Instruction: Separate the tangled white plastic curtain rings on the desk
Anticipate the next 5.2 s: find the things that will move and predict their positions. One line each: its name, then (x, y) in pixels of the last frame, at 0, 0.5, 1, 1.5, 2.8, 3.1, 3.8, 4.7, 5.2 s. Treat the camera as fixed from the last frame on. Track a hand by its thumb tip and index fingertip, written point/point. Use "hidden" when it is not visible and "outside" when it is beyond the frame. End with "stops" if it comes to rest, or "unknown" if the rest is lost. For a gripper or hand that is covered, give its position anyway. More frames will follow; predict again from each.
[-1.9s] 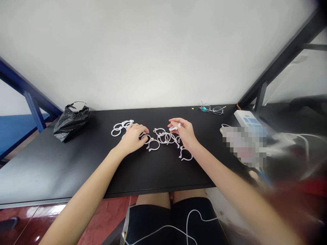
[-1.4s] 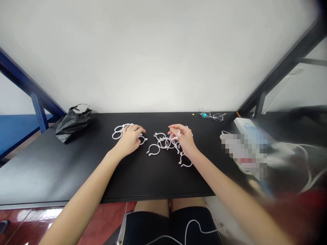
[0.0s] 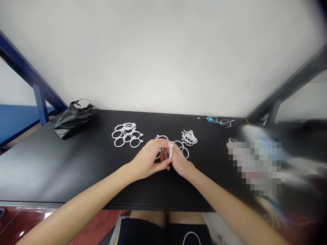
white plastic curtain ring: (170, 150) (169, 145) (168, 148) (168, 150) (168, 147) (169, 145) (168, 147) (138, 134) (142, 133)
white plastic curtain ring: (157, 154) (157, 154) (157, 154) (157, 154) (157, 154) (157, 154) (157, 154) (154, 154) (158, 144)
left hand: (169, 159)/(171, 148) (165, 154)/(169, 153) (165, 155)/(168, 155) (167, 155)/(166, 149) (167, 152)/(170, 139) (167, 150)/(168, 138) (167, 151)/(163, 140) (140, 135)/(139, 130) (157, 141)/(163, 133)
right hand: (163, 142)/(165, 162) (171, 139)/(154, 142) (166, 139)/(165, 153) (165, 139)/(163, 151) (170, 137)/(160, 142) (174, 138)/(162, 140) (172, 139)/(161, 141) (154, 162)/(150, 161) (159, 149)/(162, 149)

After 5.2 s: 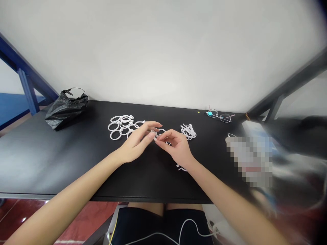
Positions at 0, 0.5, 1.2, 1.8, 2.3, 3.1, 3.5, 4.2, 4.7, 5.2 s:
white plastic curtain ring: (155, 137) (157, 138) (158, 142) (148, 133) (140, 132) stops
white plastic curtain ring: (182, 166) (182, 166) (182, 166) (182, 166) (182, 166) (175, 160) (170, 151) (170, 137) stops
left hand: (154, 133)/(161, 125) (163, 147)/(167, 138) (164, 150)/(166, 140) (157, 138)/(156, 127) (146, 134)/(147, 125) (172, 166)/(174, 167) (164, 154)/(168, 158) (162, 139)/(156, 138) (162, 141)/(154, 141) (163, 142)/(161, 139)
right hand: (157, 141)/(159, 142) (157, 142)/(159, 136) (159, 139)/(160, 140) (165, 131)/(164, 130) (174, 124)/(172, 127) (187, 120)/(182, 124) (182, 121)/(180, 124) (163, 134)/(164, 133) (164, 134)/(167, 136) (161, 136)/(163, 133)

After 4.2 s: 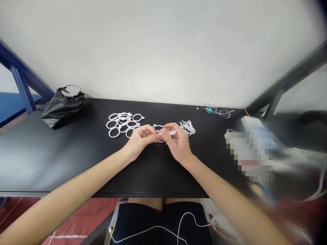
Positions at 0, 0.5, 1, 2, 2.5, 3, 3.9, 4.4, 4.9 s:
white plastic curtain ring: (169, 133) (169, 134) (169, 135) (144, 116) (134, 123) hidden hidden hidden hidden
left hand: (161, 136)/(155, 135) (161, 138)/(153, 138) (162, 139)/(159, 136) (142, 120)/(141, 122) (141, 122)/(140, 123) (138, 121)/(138, 122) (139, 121)/(135, 120) (144, 122)/(142, 116) (155, 132)/(155, 124)
right hand: (162, 131)/(163, 130) (163, 131)/(165, 133) (160, 133)/(162, 130) (160, 132)/(162, 127) (160, 133)/(160, 131) (159, 133)/(160, 132) (160, 132)/(160, 132) (162, 132)/(163, 130) (160, 139)/(161, 139)

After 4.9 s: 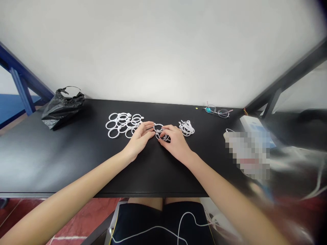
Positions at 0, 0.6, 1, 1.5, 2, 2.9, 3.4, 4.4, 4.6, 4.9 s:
white plastic curtain ring: (158, 129) (162, 128) (161, 131) (155, 134) (152, 141) (156, 132) (149, 128) (139, 128) (138, 128) hidden
left hand: (155, 132)/(154, 124) (158, 134)/(159, 130) (159, 136)/(160, 130) (159, 134)/(161, 135) (158, 135)/(157, 137) (157, 133)/(158, 141) (156, 133)/(152, 129) (144, 130)/(141, 122) (146, 130)/(145, 122) (156, 140)/(163, 128)
right hand: (159, 139)/(160, 139) (159, 141)/(163, 135) (162, 138)/(160, 136) (157, 137)/(160, 131) (155, 141)/(153, 135) (162, 125)/(160, 131) (158, 140)/(153, 139) (167, 129)/(162, 121) (165, 130)/(160, 125) (162, 131)/(158, 131)

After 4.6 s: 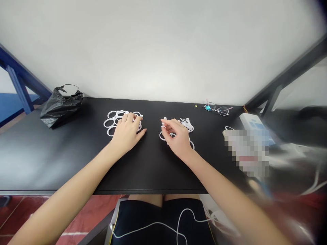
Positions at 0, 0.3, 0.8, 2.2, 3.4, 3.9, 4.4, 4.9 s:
white plastic curtain ring: (165, 123) (159, 131) (158, 131) (142, 128) hidden hidden hidden hidden
white plastic curtain ring: (164, 135) (164, 135) (164, 135) (162, 136) (161, 132) stops
left hand: (145, 128)/(144, 120) (155, 137)/(161, 126) (160, 137)/(161, 129) (147, 130)/(146, 124) (155, 134)/(154, 137) (158, 136)/(155, 140) stops
right hand: (164, 127)/(159, 122) (160, 128)/(157, 128) (160, 127)/(158, 130) (161, 135)/(153, 137) (156, 130)/(157, 125) (155, 136)/(156, 123) (155, 134)/(156, 126) (154, 136)/(156, 126)

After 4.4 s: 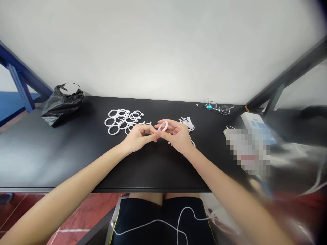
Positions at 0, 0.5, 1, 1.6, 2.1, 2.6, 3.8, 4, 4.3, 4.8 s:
white plastic curtain ring: (162, 127) (162, 128) (163, 127) (163, 124) (155, 125) stops
white plastic curtain ring: hidden hidden hidden hidden hidden hidden (190, 119) (189, 119) (189, 117) (164, 133)
left hand: (160, 135)/(156, 139) (161, 136)/(156, 140) (161, 134)/(158, 138) (160, 132)/(155, 139) (153, 130)/(148, 136) (151, 130)/(147, 135) (150, 127)/(149, 131) (150, 127)/(149, 131) (150, 126)/(150, 131) (167, 142)/(167, 136)
right hand: (156, 133)/(157, 125) (155, 135)/(157, 125) (157, 132)/(159, 122) (158, 128)/(160, 119) (162, 127)/(165, 120) (166, 129)/(168, 121) (187, 121)/(186, 114) (188, 121)/(185, 116) (187, 117)/(187, 114) (162, 125)/(161, 124)

